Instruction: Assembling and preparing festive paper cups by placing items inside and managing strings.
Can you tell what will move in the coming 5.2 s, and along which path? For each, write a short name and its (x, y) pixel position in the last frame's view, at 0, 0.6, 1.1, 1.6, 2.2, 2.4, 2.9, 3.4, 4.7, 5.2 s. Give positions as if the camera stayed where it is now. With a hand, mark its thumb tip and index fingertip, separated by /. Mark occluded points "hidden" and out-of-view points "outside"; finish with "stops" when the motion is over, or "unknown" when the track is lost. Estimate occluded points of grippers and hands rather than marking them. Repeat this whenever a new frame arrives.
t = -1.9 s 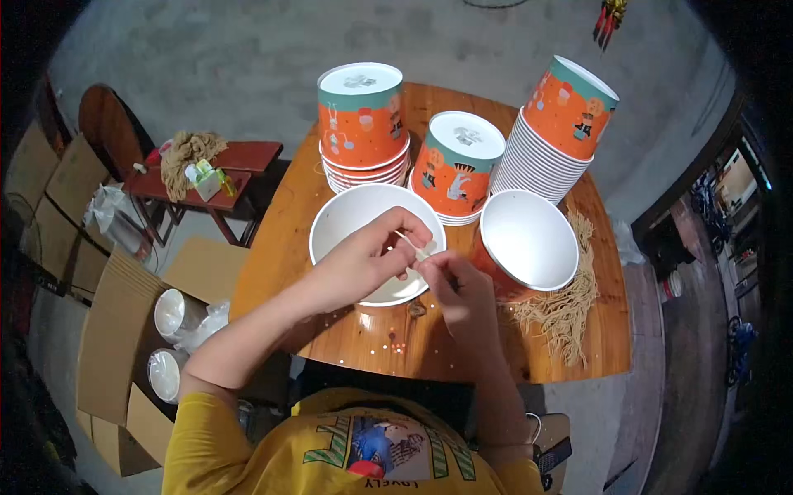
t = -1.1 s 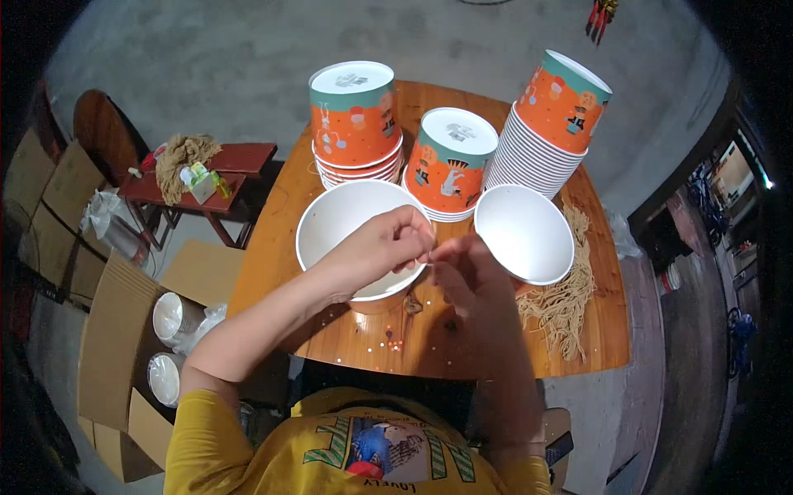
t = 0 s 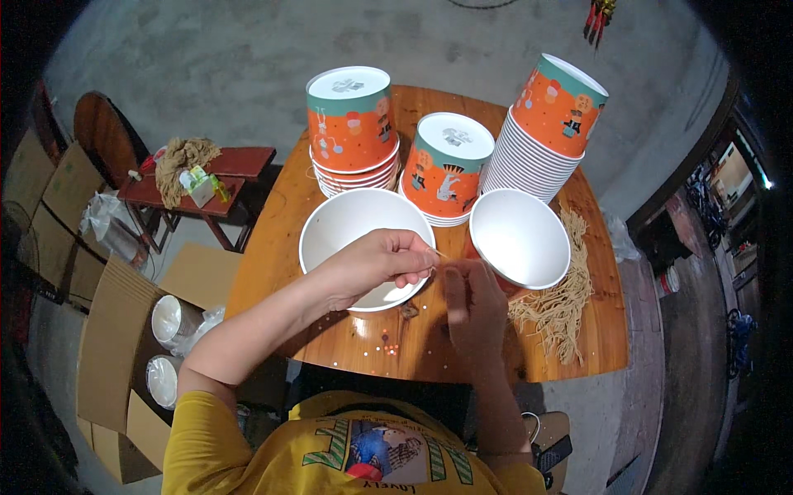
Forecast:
piece of beige twine: (439, 255) (411, 283) (437, 274) (443, 273) (430, 271) (437, 261) (443, 266) (425, 280) (444, 275) (438, 271)
left hand: (434, 258)/(432, 268) (434, 266)/(435, 267) (427, 278)/(434, 266) (436, 256)/(437, 257) (431, 260)/(433, 266) (435, 265)/(435, 271) (434, 258)/(433, 264) (438, 263)/(438, 268) (426, 270)/(440, 260) (430, 267)/(438, 257)
right hand: (441, 275)/(453, 269) (420, 290)/(431, 288) (437, 290)/(441, 286) (461, 277)/(459, 269) (438, 278)/(429, 272) (450, 240)/(445, 235) (444, 270)/(449, 267) (426, 285)/(429, 291) (439, 282)/(452, 279) (440, 278)/(451, 276)

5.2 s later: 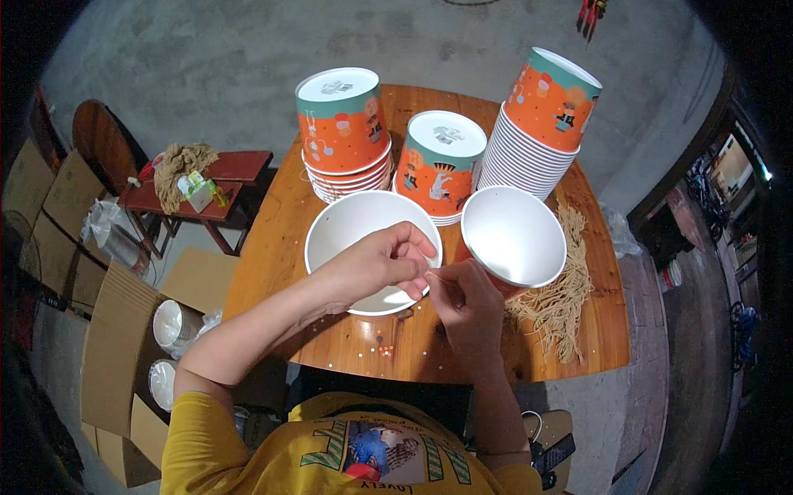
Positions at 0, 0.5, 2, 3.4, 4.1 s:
left hand: (422, 267)/(430, 258) (429, 284)/(429, 279) (425, 283)/(427, 279) (433, 284)/(436, 260) (427, 278)/(431, 257)

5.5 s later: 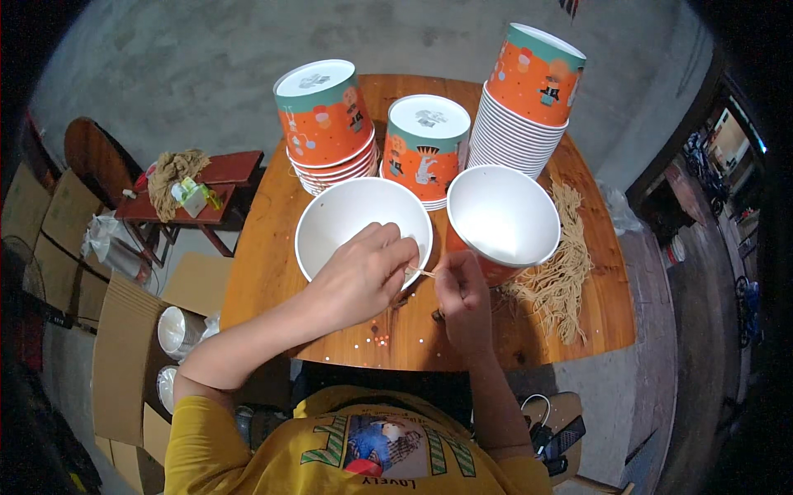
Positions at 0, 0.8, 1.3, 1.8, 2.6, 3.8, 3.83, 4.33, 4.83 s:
orange paper cup with white interior: (364, 241) (369, 240) (363, 242) (379, 242) (365, 236) (338, 249) stops
piece of beige twine: (423, 272) (417, 278) (388, 268) (384, 242) (366, 234) (382, 221) (382, 226) (403, 226) (402, 232)
left hand: (400, 271)/(404, 263) (389, 290)/(387, 274) (345, 299)/(338, 288) (365, 277)/(359, 277) (321, 285)/(323, 273) (395, 331)/(399, 315) (393, 329)/(394, 308) (408, 327)/(408, 326) (342, 339)/(341, 327)
right hand: (439, 268)/(437, 267) (443, 280)/(441, 275) (407, 250)/(411, 243) (394, 225)/(402, 226) (381, 207)/(385, 208) (428, 228)/(414, 216) (427, 231)/(412, 219) (437, 244)/(419, 234) (437, 275)/(430, 259)

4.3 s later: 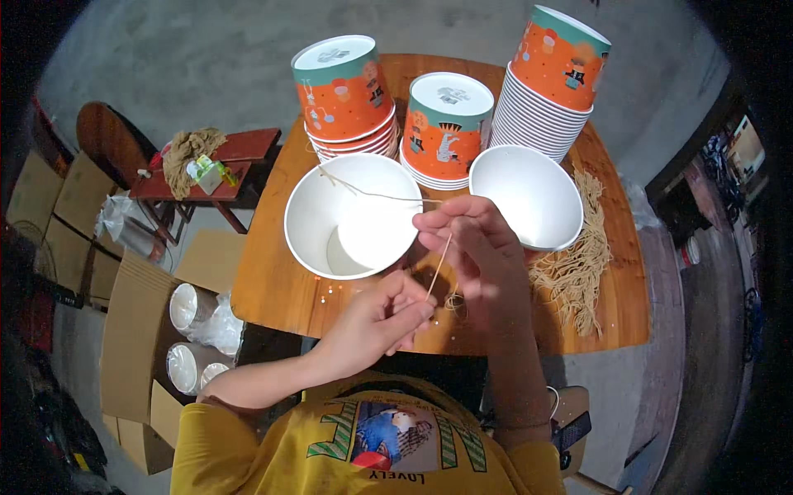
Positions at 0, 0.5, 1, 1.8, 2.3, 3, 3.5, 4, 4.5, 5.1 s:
piece of beige twine: (424, 200) (422, 208) (418, 205) (420, 204) (420, 204) (419, 200) (413, 195) (412, 201) (409, 249) (419, 238)
left hand: (425, 306)/(424, 306) (355, 317)/(355, 304) (376, 318)/(387, 287) (374, 280)/(372, 261) (375, 280)/(375, 255) (384, 248)/(379, 245) (400, 230)/(399, 229) (404, 238)/(406, 235) (407, 256)/(411, 255) (411, 247)/(414, 248)
right hand: (460, 220)/(441, 209) (456, 255)/(450, 238) (406, 302)/(406, 296) (407, 280)/(416, 280) (402, 274)/(411, 276) (400, 270)/(410, 267) (396, 262)/(405, 258) (417, 268)/(425, 266) (412, 228)/(416, 222) (416, 265)/(423, 257)

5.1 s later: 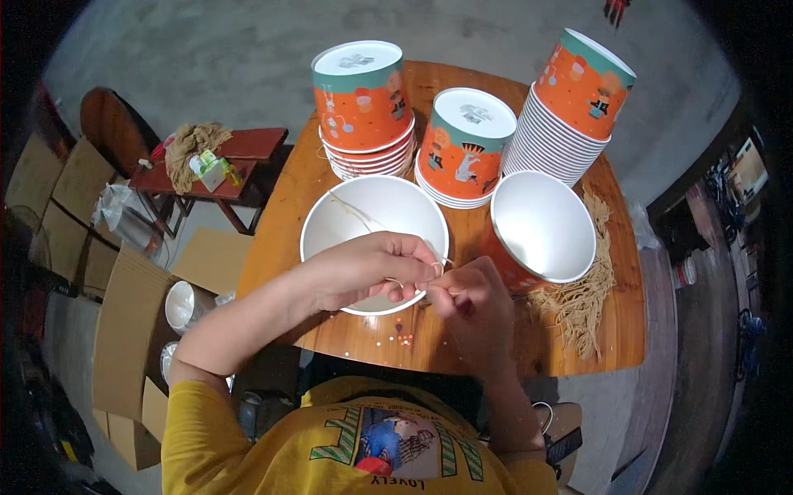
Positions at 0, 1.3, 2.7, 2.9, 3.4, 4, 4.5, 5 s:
orange paper cup with white interior: (374, 245) (378, 230) stops
piece of beige twine: (439, 264) (434, 256) (422, 264) (421, 263) (422, 262) (421, 257) (428, 254) (434, 258)
left hand: (431, 273)/(433, 273) (423, 272)/(440, 243) (414, 266)/(405, 255) (413, 263)/(405, 254) (412, 265)/(407, 256) (424, 268)/(419, 248) (423, 264)/(422, 236) (425, 263)/(423, 235)
right hand: (433, 289)/(443, 283) (432, 270)/(437, 266) (426, 278)/(433, 271) (427, 277)/(434, 273) (427, 275)/(435, 272) (430, 264)/(438, 259) (435, 263)/(442, 255) (440, 268)/(448, 254)

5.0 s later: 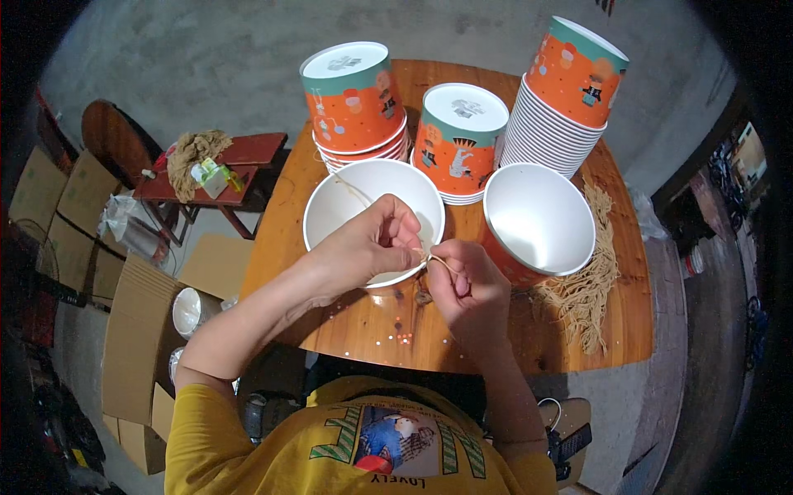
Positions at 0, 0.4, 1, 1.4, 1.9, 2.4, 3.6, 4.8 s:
orange paper cup with white interior: (374, 226) (377, 228) (365, 226) (377, 227) (386, 223) (407, 225) (395, 213) (399, 241)
piece of beige twine: (428, 255) (424, 254) (423, 255) (432, 258) (424, 241) (416, 223) hidden (439, 276)
left hand: (418, 260)/(415, 232) (422, 261)/(416, 231) (412, 262)/(412, 229) (422, 261)/(420, 230) (419, 260)/(411, 233) (383, 254)/(381, 228) (360, 252)/(371, 222) (436, 281)/(438, 254)
right hand: (434, 265)/(441, 250) (427, 268)/(437, 258) (425, 269)/(436, 260) (438, 269)/(441, 251) (426, 276)/(428, 252) (415, 282)/(423, 268) (394, 282)/(404, 278) (446, 282)/(443, 278)

